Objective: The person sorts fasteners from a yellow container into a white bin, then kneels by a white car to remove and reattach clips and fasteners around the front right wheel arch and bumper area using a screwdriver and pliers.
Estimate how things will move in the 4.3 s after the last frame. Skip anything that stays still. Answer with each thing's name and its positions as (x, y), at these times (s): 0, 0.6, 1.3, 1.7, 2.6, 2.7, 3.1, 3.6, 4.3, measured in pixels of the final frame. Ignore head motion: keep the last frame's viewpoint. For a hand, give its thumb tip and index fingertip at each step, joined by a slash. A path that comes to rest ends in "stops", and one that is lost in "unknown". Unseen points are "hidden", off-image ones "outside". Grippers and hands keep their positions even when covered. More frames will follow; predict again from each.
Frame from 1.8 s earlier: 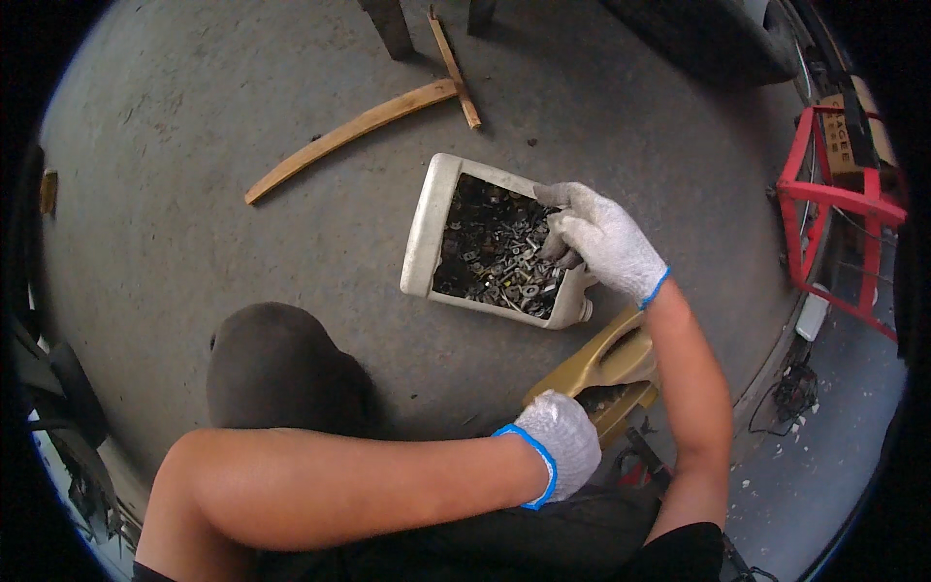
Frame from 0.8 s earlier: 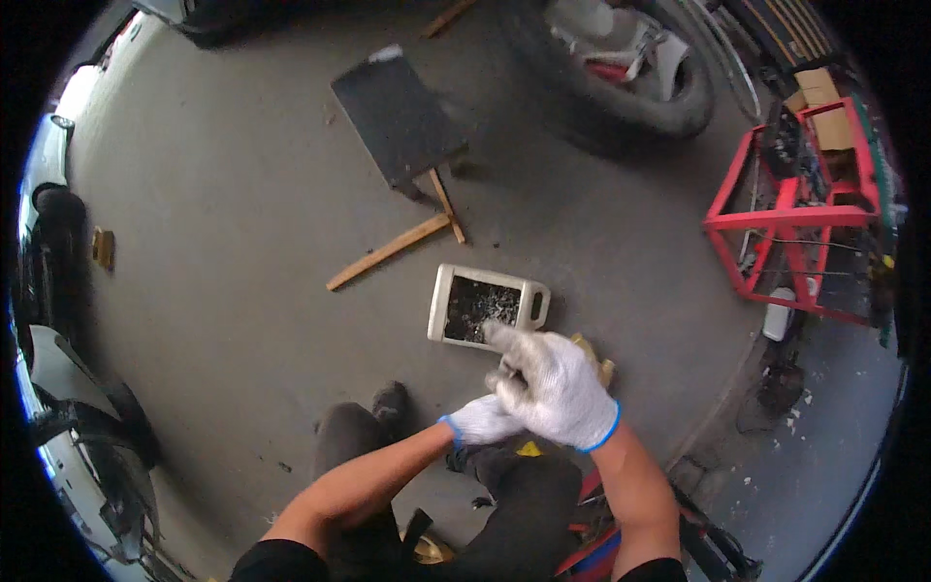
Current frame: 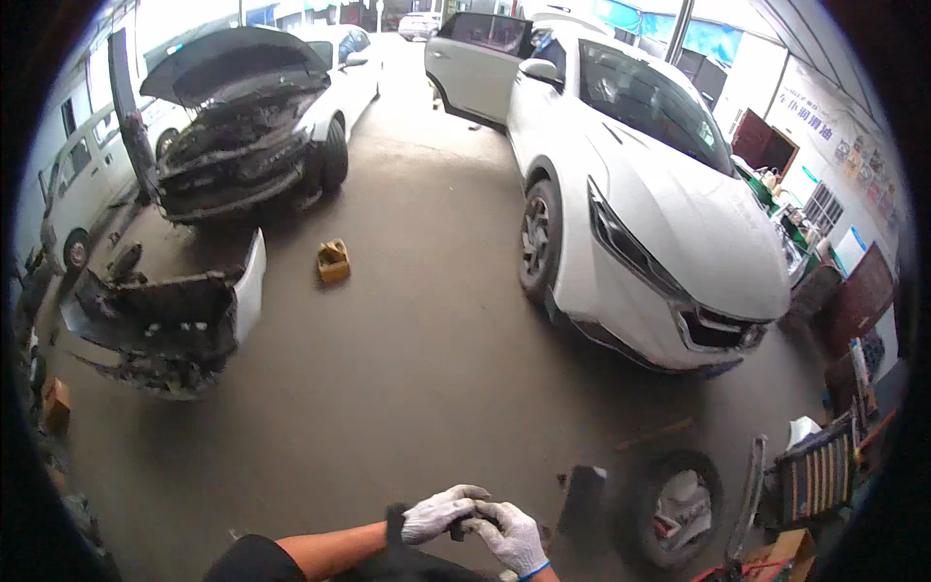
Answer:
left hand: (476, 501)/(486, 495) (423, 247)/(428, 247) (396, 124)/(398, 132) (377, 105)/(378, 109) (378, 82)/(376, 84) (378, 80)/(377, 82) (380, 65)/(378, 67) (395, 61)/(394, 63) (462, 63)/(461, 65)
right hand: (482, 523)/(480, 509) (426, 257)/(426, 255) (395, 120)/(394, 112) (380, 101)/(377, 97) (377, 82)/(379, 86) (377, 82)/(379, 86) (376, 59)/(374, 61) (426, 87)/(428, 90) (467, 91)/(469, 94)

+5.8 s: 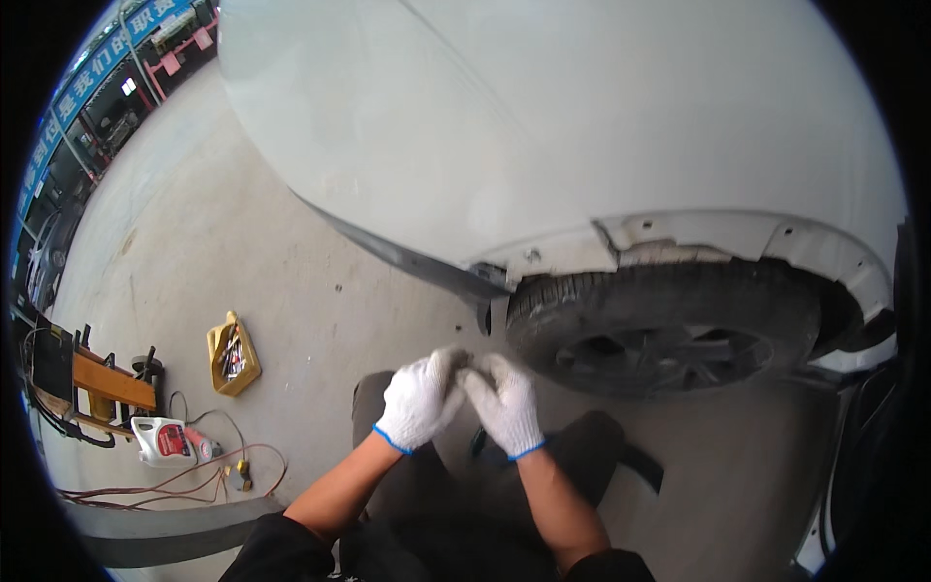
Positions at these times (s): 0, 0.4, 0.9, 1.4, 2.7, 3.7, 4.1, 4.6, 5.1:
green-handled screwdriver: (479, 439) (479, 439) (488, 408) (524, 339) (526, 292) hidden hidden (533, 295) (526, 290)
small metal screw: hidden (457, 353) (466, 318) hidden hidden hidden (460, 273) hidden hidden
left hand: (461, 380)/(460, 353) (451, 362)/(449, 351) (453, 327)/(456, 315) (466, 277)/(456, 265) (488, 267)/(475, 255) (490, 270)/(488, 263) (459, 286)/(455, 274) (486, 287)/(478, 270) (494, 272)/(472, 276)
right hand: (463, 376)/(469, 368) (467, 355)/(462, 355) (473, 412)/(482, 407) (517, 358)/(518, 360) (540, 287)/(549, 284) (541, 266)/(573, 277) (532, 270)/(551, 269) (534, 270)/(565, 279) (537, 272)/(568, 270)

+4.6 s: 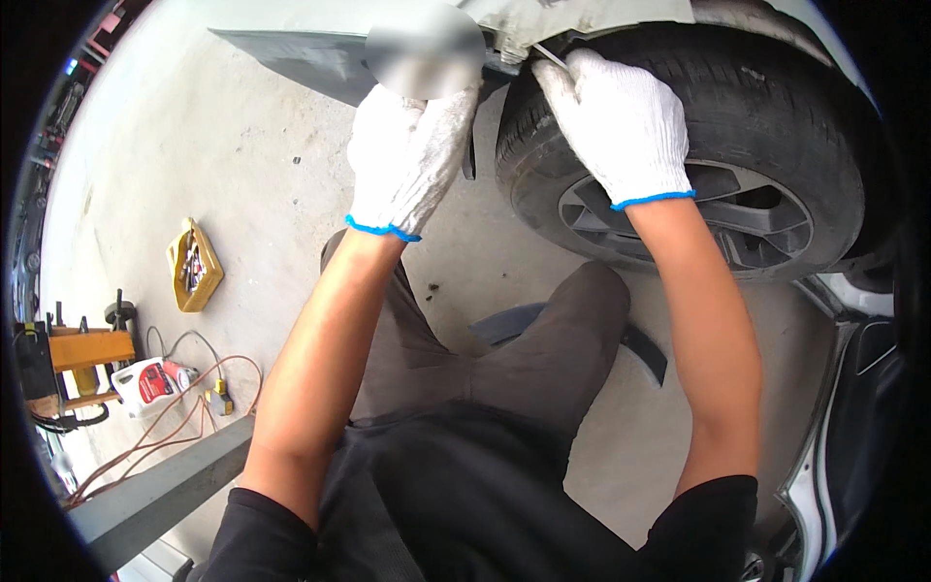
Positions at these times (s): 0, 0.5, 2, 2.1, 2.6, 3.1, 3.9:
green-handled screwdriver: (554, 60) (529, 54) (536, 2) outside outside (504, 193) (614, 95)
left hand: (471, 77)/(457, 68) (481, 58)/(448, 71) (481, 55)/(432, 85) (487, 53)/(438, 78) (442, 125)/(428, 111) (490, 77)/(483, 39) (536, 33)/(522, 12)
right hand: (540, 67)/(582, 87) (545, 69)/(586, 77) (556, 82)/(581, 83) (544, 73)/(582, 83) (545, 75)/(586, 97) (506, 213)/(515, 223) (547, 167)/(541, 193)

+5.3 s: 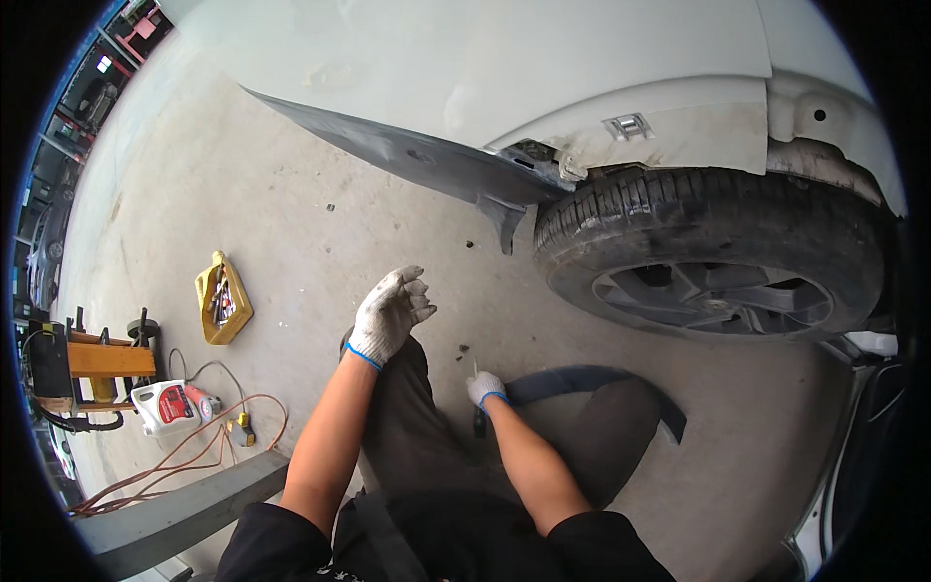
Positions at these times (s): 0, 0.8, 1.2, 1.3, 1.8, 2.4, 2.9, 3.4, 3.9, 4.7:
green-handled screwdriver: (479, 406) (460, 399) stops
yellow cut-open jug of tools: (223, 300) (223, 300) (223, 300) (223, 300) (223, 300) (223, 300) (223, 300) (223, 300) (218, 305) (270, 336)
black plastic push clip: (464, 348) (471, 322) (475, 304) (474, 299) (476, 304) (475, 311) hidden hidden hidden hidden
left hand: (394, 277)/(418, 271) (396, 287)/(424, 283) (466, 302)/(475, 304) (464, 297)/(473, 299) (468, 304)/(474, 304) (473, 307)/(476, 313) (486, 302)/(487, 307) (325, 236)/(323, 223) (252, 317)/(244, 310) (286, 345)/(274, 354)
right hand: (467, 378)/(476, 381) (461, 327)/(462, 317) (484, 305)/(471, 294) (484, 305)/(473, 294) (483, 310)/(480, 298) (482, 316)/(484, 299) (497, 309)/(492, 290) (519, 302)/(517, 301) (442, 325)/(451, 322) (453, 331)/(459, 329)

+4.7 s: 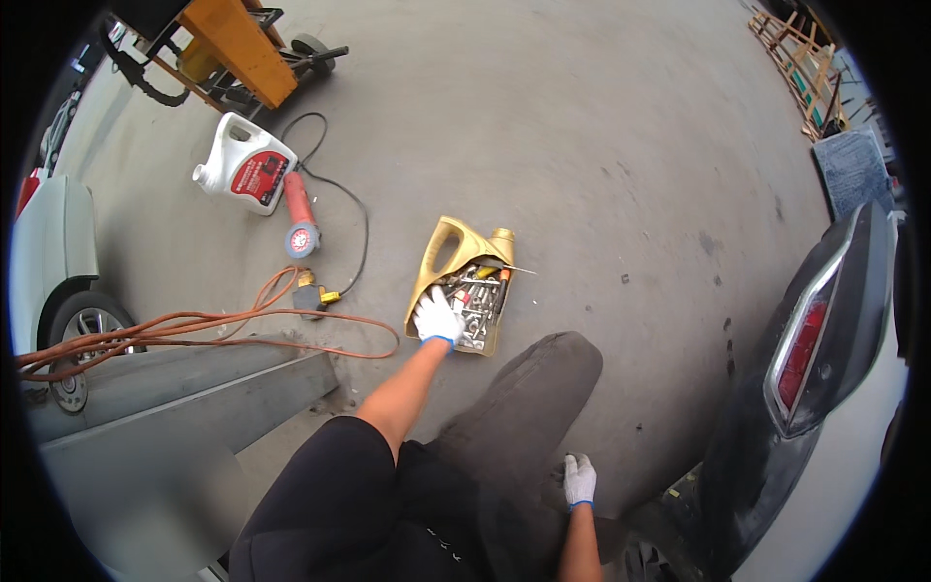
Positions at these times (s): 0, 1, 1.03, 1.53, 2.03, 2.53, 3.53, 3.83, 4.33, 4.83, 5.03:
flat metal pry tool: hidden (563, 419) (574, 437) (613, 497) (638, 531) (652, 551) (659, 572) (670, 566) (681, 559) stops
black plastic push clip: hidden hidden hidden hidden (655, 505) (663, 552) (667, 553) (682, 547) (691, 540) (688, 544) (688, 549)
left hand: (458, 304)/(435, 289) (551, 443)/(541, 429) (568, 458)/(559, 442) (626, 494)/(600, 510) (665, 505)/(660, 504) (672, 549)/(668, 540) (682, 547)/(672, 542) (693, 544)/(684, 540) (703, 535)/(695, 535) (700, 540)/(693, 536) (700, 545)/(695, 540)
right hand: (570, 457)/(570, 455) (645, 450)/(640, 434) (642, 445)/(635, 428) (608, 498)/(623, 490) (632, 541)/(635, 527) (647, 564)/(644, 552) outside/(652, 573) (661, 577)/(662, 567) stops

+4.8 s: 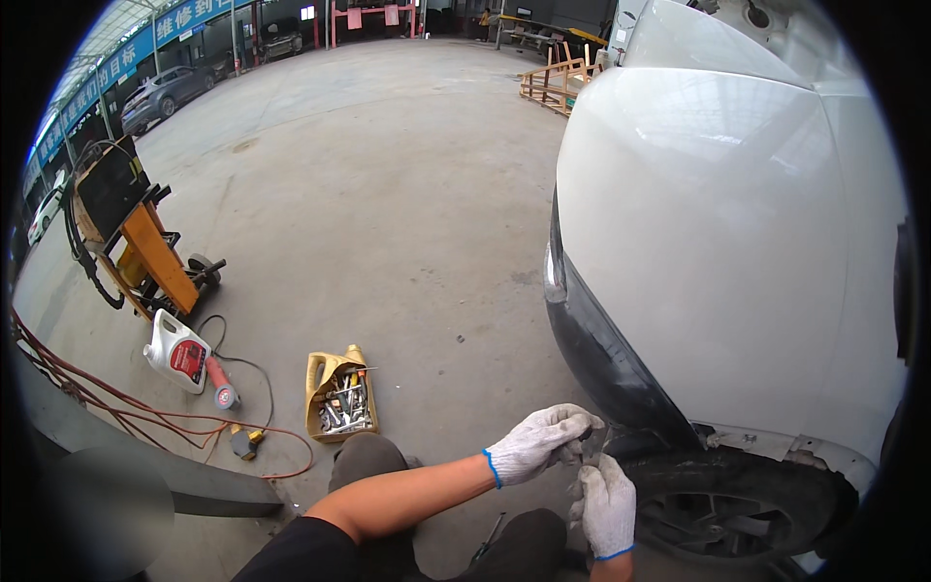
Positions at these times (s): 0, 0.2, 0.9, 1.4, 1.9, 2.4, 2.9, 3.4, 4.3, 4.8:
flat metal pry tool: (592, 451) (598, 453) (582, 455) (583, 456) (582, 457) (584, 461) (580, 472) (583, 466) (474, 497) (486, 496)
black plastic push clip: (586, 432) (589, 434) (571, 436) (571, 442) (574, 447) (574, 455) (576, 467) (581, 460) (513, 381) (528, 392)
left hand: (583, 416)/(593, 427) (587, 417)/(594, 426) (568, 412)/(577, 425) (572, 421)/(579, 433) (578, 431)/(581, 447) (575, 433)/(575, 451) (588, 444)/(581, 466) (581, 438)/(577, 455) (503, 360)/(510, 381) (516, 376)/(517, 384)
right hand: (590, 472)/(578, 470) (596, 475)/(587, 469) (585, 465)/(590, 463) (586, 468)/(590, 468) (581, 468)/(588, 461) (574, 467)/(582, 460) (577, 474)/(583, 467) (569, 476)/(577, 464) (491, 457)/(497, 456) (536, 432)/(511, 415)

